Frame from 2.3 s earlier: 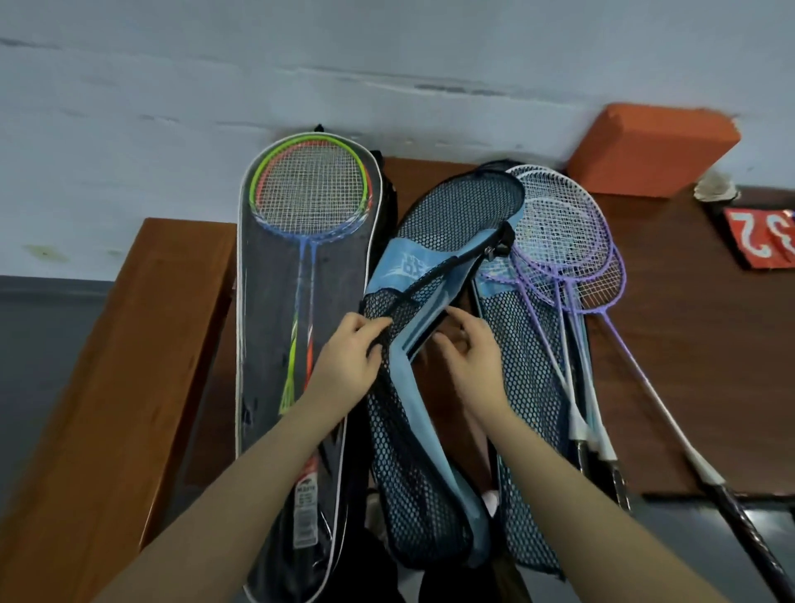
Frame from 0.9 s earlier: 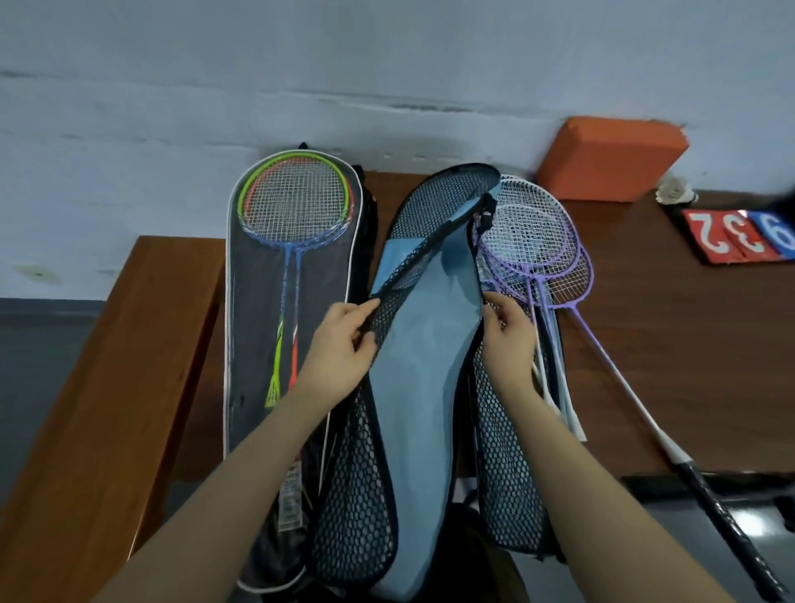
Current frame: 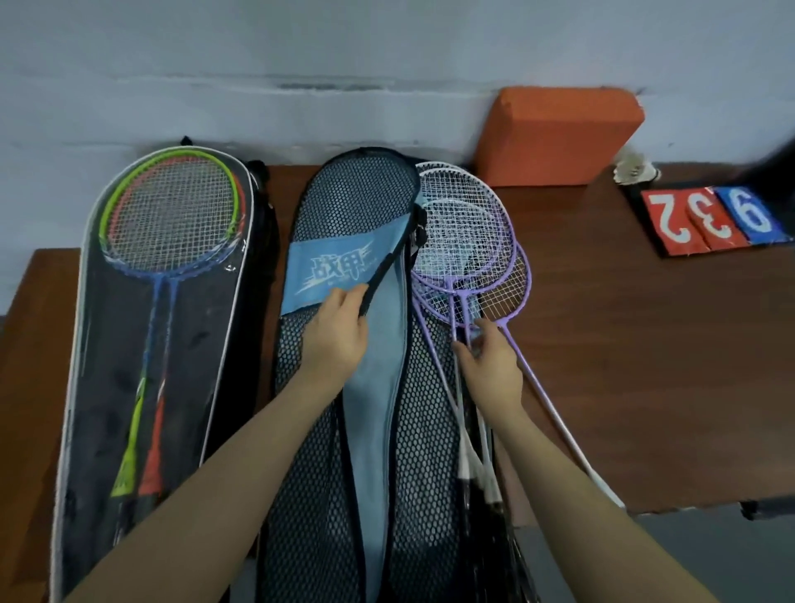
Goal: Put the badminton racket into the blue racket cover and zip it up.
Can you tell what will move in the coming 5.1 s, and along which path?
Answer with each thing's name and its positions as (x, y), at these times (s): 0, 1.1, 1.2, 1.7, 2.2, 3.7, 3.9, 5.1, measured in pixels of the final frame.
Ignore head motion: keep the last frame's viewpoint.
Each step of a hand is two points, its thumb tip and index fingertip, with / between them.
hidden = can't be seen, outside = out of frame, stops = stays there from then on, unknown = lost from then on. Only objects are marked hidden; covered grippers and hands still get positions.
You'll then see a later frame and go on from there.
blue mesh racket cover: (348, 361) (346, 359) (356, 359) (398, 362) (401, 377) (408, 374) (410, 373) (361, 376)
pair of purple and white rackets: (470, 336) (496, 317) (511, 317) (569, 362) (574, 394) (597, 401) (592, 407) (473, 399)
left hand: (360, 315)/(360, 281) (357, 295)/(352, 262) (373, 288)/(367, 256) (410, 264)/(409, 245) (456, 323)/(442, 284) (417, 280)/(403, 248) (436, 277)/(417, 243) (387, 304)/(389, 276)
right hand: (457, 338)/(473, 320) (488, 318)/(497, 289) (504, 320)/(510, 291) (571, 375)/(564, 337) (563, 400)/(563, 370) (585, 398)/(573, 377) (575, 403)/(569, 380) (466, 392)/(458, 374)

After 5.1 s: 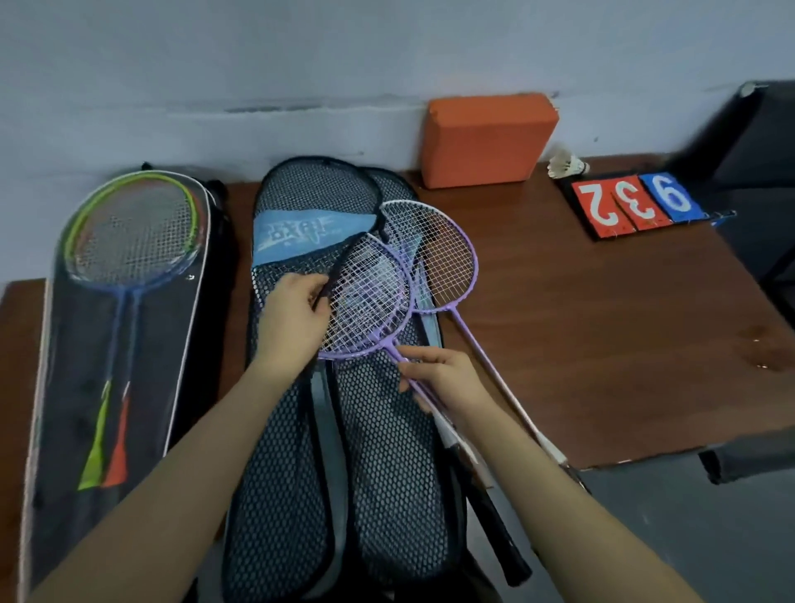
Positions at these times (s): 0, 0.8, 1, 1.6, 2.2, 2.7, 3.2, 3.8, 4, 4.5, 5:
blue mesh racket cover: (304, 361) (275, 370) (279, 373) (292, 375) (319, 358) (322, 353) (312, 331) (294, 350) (300, 354) (320, 362) (313, 366)
pair of purple and white rackets: (409, 373) (380, 386) (390, 394) (409, 398) (434, 410) (418, 387) (387, 360) (404, 370) (413, 381) (420, 381) (380, 369)
left hand: (324, 294)/(326, 270) (281, 314)/(287, 307) (292, 307)/(298, 303) (308, 319)/(314, 311) (302, 329)/(300, 333) (352, 320)/(356, 331) (333, 313)/(336, 325) (283, 320)/(282, 316) (274, 308)/(263, 294) (276, 317)/(277, 323) (272, 341)/(271, 342)
right hand: (402, 368)/(396, 354) (370, 382)/(369, 365) (380, 386)/(382, 370) (400, 390)/(400, 374) (431, 398)/(414, 385) (414, 378)/(409, 363) (377, 348)/(379, 335) (394, 361)/(383, 357) (402, 374)/(395, 355) (410, 371)/(409, 354) (369, 358)/(365, 358)

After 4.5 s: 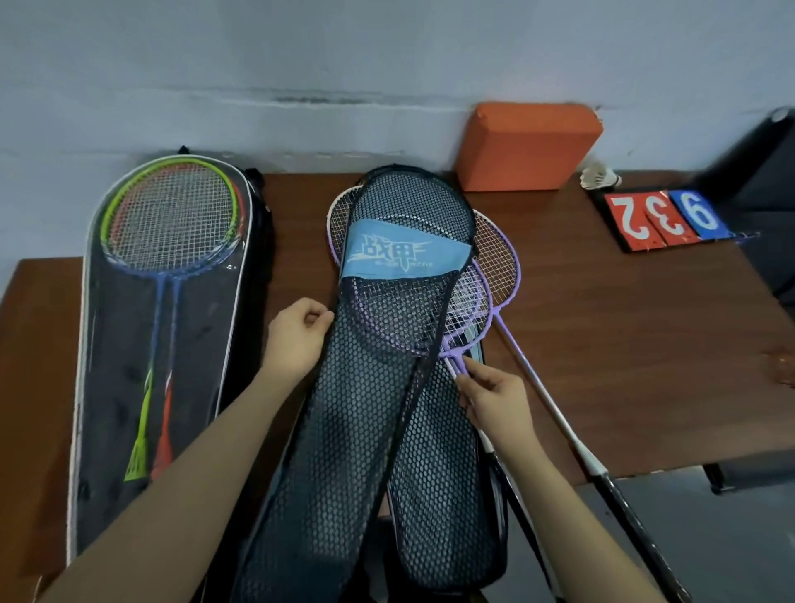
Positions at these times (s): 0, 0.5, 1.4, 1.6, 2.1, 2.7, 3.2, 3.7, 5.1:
blue mesh racket cover: (370, 361) (364, 365) (345, 353) (348, 361) (358, 376) (362, 381) (359, 394) (359, 405) (364, 420)
pair of purple and white rackets: (470, 385) (436, 371) (396, 366) (400, 375) (410, 380) (405, 377) (404, 379) (399, 383) (393, 399)
left hand: (328, 314)/(328, 319) (324, 337)/(323, 338) (375, 389)/(363, 367) (407, 432)/(398, 403) (440, 492)/(415, 449) (412, 497)/(405, 455) (408, 499)/(403, 452) (415, 503)/(410, 453) (391, 496)/(385, 450)
right hand: (460, 375)/(457, 357) (425, 360)/(422, 359) (406, 375)/(403, 365) (432, 436)/(429, 419) (454, 470)/(455, 450) (454, 497)/(458, 463) (450, 511)/(469, 466) (418, 502)/(432, 470) (447, 542)/(426, 499)

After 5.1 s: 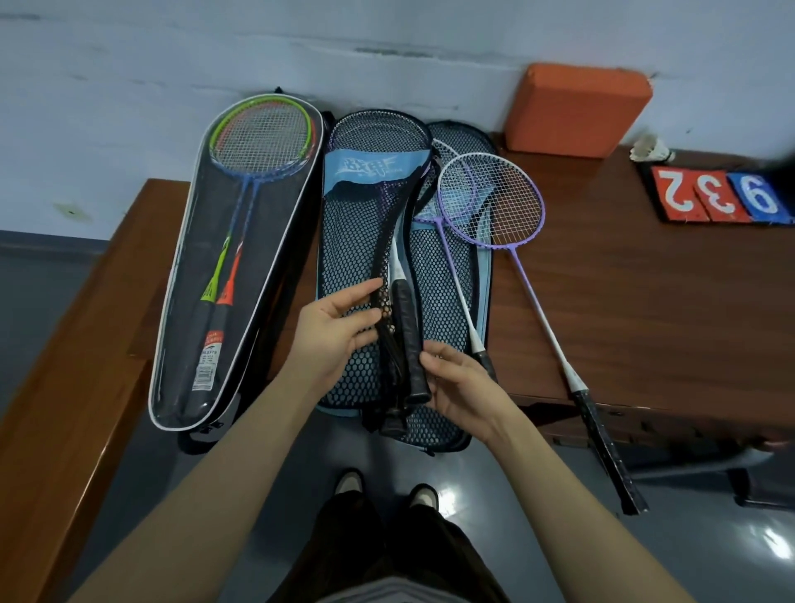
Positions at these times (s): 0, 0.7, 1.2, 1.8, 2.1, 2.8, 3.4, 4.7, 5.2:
blue mesh racket cover: (369, 255) (387, 266) (401, 277) (425, 273) (439, 265) (435, 254) (414, 229) (398, 191) (399, 199)
pair of purple and white rackets: (395, 249) (400, 260) (416, 274) (433, 267) (440, 265) (437, 250) (423, 237) (399, 203) (398, 213)
left hand: (379, 313)/(381, 281) (427, 380)/(417, 344) (438, 370)/(432, 355) (466, 384)/(452, 345) (487, 396)/(483, 364) (416, 279)/(407, 261) (380, 216)/(371, 198) (424, 114)/(415, 100) (401, 123)/(408, 103)
right hand: (416, 359)/(410, 343) (426, 331)/(443, 322) (452, 366)/(453, 364) (486, 357)/(486, 349) (499, 351)/(494, 347) (474, 272)/(486, 266) (444, 211)/(453, 200) (406, 157)/(409, 148) (413, 135)/(418, 119)

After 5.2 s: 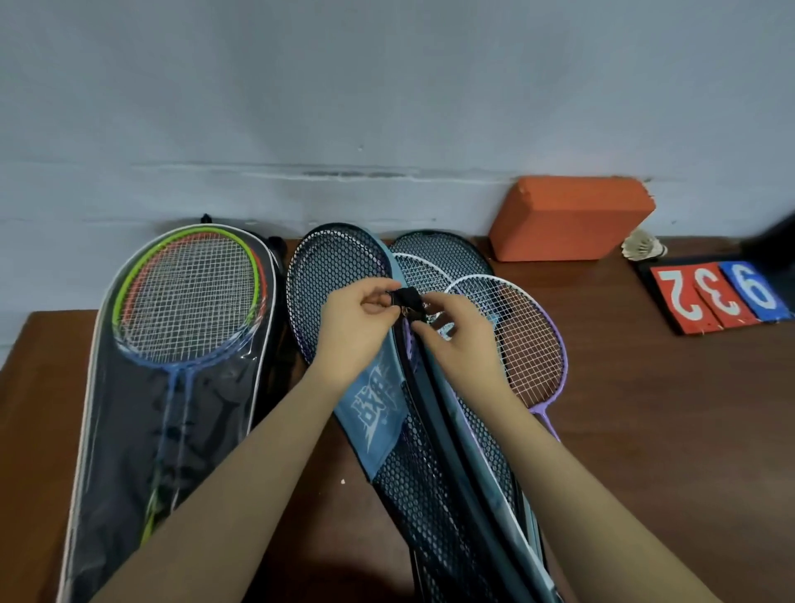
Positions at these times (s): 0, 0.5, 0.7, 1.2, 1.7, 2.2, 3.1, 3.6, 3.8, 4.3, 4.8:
blue mesh racket cover: (410, 423) (407, 422) (405, 424) (418, 439) (449, 483) (473, 473) (515, 501) (553, 502) (578, 467) (563, 434) (524, 414)
pair of purple and white rackets: (412, 448) (410, 444) (407, 444) (421, 456) (453, 498) (474, 503) (520, 508) (553, 505) (579, 464) (566, 428) (530, 411)
left hand: (395, 308)/(401, 282) (388, 314)/(395, 290) (393, 310)/(398, 289) (400, 296)/(404, 278) (476, 410)/(475, 401) (475, 382)/(486, 368) (529, 445)/(532, 438) (651, 523)/(636, 514) (638, 468)/(633, 460) (640, 421)/(628, 417) (564, 457)/(524, 423)
right hand: (413, 322)/(416, 297) (405, 320)/(412, 322) (419, 324)/(418, 327) (470, 423)/(463, 422) (500, 427)/(494, 424) (557, 487)/(554, 489) (651, 562)/(651, 568) (678, 549)/(676, 550) (752, 541)/(756, 544) (754, 552)/(790, 581) (680, 475)/(664, 444)

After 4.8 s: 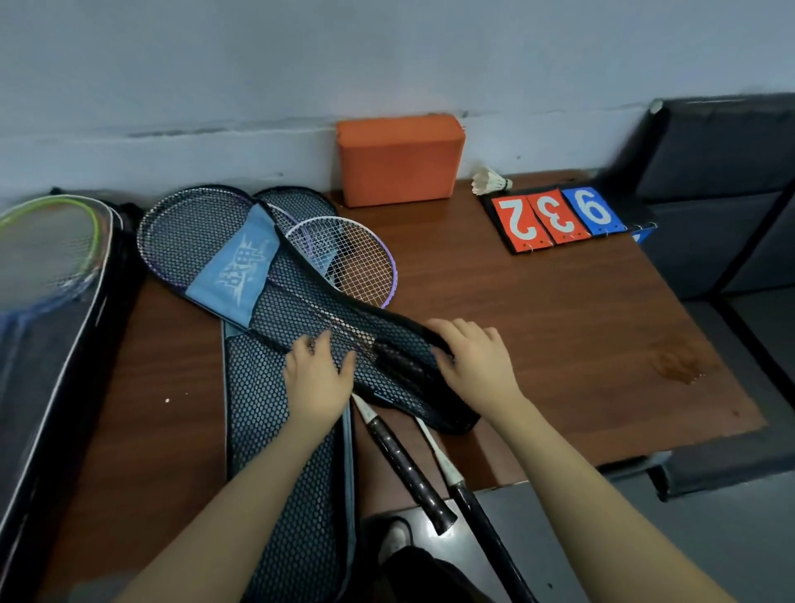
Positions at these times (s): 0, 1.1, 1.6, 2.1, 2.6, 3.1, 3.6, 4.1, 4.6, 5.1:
blue mesh racket cover: (298, 311) (247, 356) (240, 356) (196, 389) outside outside outside outside stops
pair of purple and white rackets: (304, 308) (249, 355) (242, 355) (193, 382) outside outside outside outside stops
purple and white racket: (383, 354) (383, 354) (383, 354) (383, 354) (383, 354) (383, 354) (383, 354) (383, 354) (379, 358) (347, 343)
left hand: (350, 349)/(323, 328) (214, 397)/(191, 364) (222, 384)/(200, 357) (119, 389)/(107, 354) outside outside outside (44, 416)/(67, 392) (275, 401)/(270, 377) (320, 394)/(331, 359)
right hand: (436, 347)/(428, 325) (318, 375)/(312, 338) (283, 352)/(267, 324) (226, 355)/(216, 329) outside outside outside/(15, 401) (146, 392)/(147, 380) (371, 376)/(383, 355) (350, 347)/(349, 345)

